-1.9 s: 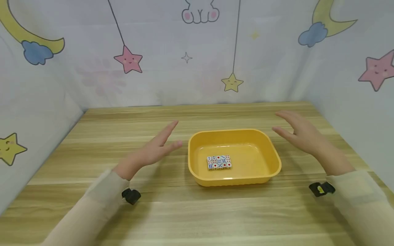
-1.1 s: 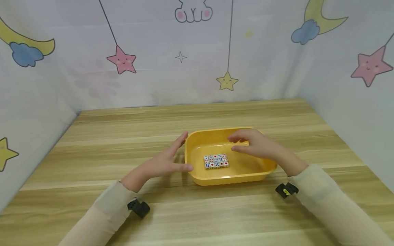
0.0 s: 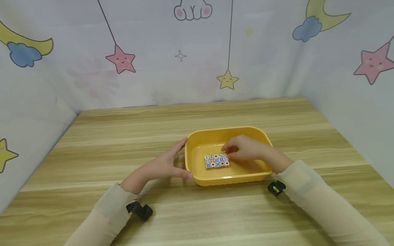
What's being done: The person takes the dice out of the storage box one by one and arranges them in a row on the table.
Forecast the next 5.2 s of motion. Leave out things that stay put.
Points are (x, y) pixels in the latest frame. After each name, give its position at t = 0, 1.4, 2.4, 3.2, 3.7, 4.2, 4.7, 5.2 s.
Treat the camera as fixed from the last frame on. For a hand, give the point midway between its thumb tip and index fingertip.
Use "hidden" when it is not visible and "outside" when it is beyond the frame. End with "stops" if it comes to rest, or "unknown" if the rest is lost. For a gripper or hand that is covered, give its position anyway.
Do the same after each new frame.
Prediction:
small white die: (225, 155) (227, 155) (240, 140) (278, 139) (276, 147) stops
right hand: (222, 154) (223, 157) (235, 142) (271, 139) (270, 147) (269, 146) (269, 146) (274, 135)

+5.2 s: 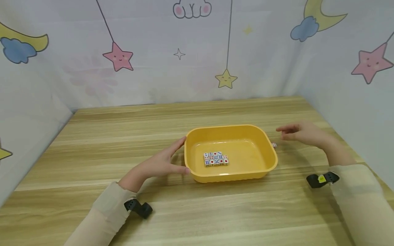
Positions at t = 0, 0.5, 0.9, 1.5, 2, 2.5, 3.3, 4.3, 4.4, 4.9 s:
small white die: (225, 157) (225, 157) (225, 157) (225, 157) (225, 157) (225, 157) (225, 157) (226, 157) (226, 155) (233, 144)
right hand: (272, 133) (238, 137) (227, 142) (223, 152) (223, 157) (223, 157) (223, 157) (223, 157) (223, 156) (230, 146)

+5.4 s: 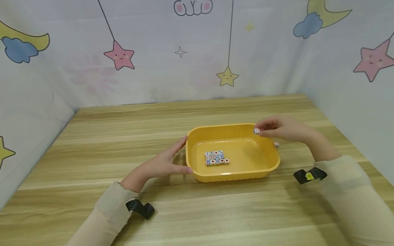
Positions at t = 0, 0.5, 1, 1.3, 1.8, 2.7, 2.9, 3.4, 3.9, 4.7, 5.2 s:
small white die: (257, 131) (277, 128) (283, 134) (283, 138) (282, 143) stops
right hand: (251, 133) (271, 128) (277, 134) (277, 138) (277, 143) (275, 144) (274, 144) (276, 130) (260, 130) (232, 146) (224, 155)

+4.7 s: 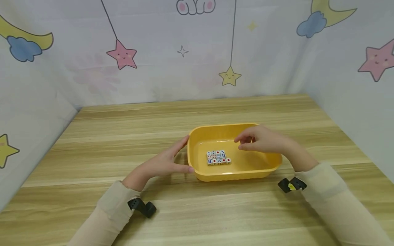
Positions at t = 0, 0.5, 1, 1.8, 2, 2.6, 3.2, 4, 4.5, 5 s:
small white die: (228, 161) (228, 161) (228, 161) (228, 161) (228, 161) (230, 158) (248, 143) (282, 135) (292, 137) (290, 141)
right hand: (233, 146) (226, 154) (225, 158) (225, 162) (225, 162) (227, 158) (244, 146) (275, 136) (286, 139) (285, 143)

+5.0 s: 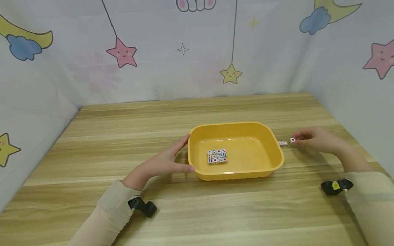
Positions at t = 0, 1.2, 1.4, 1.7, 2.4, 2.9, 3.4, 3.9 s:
right hand: (287, 142) (284, 144) (283, 144) (283, 144) (285, 132) (271, 130) (253, 138) (238, 143)

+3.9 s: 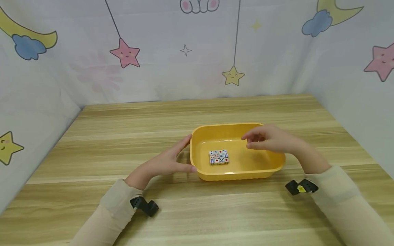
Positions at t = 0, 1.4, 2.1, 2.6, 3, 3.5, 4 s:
small white die: (227, 161) (227, 161) (228, 163) (228, 163) (230, 161) (232, 159) (251, 143)
right hand: (240, 144) (225, 161) (226, 164) (226, 164) unknown

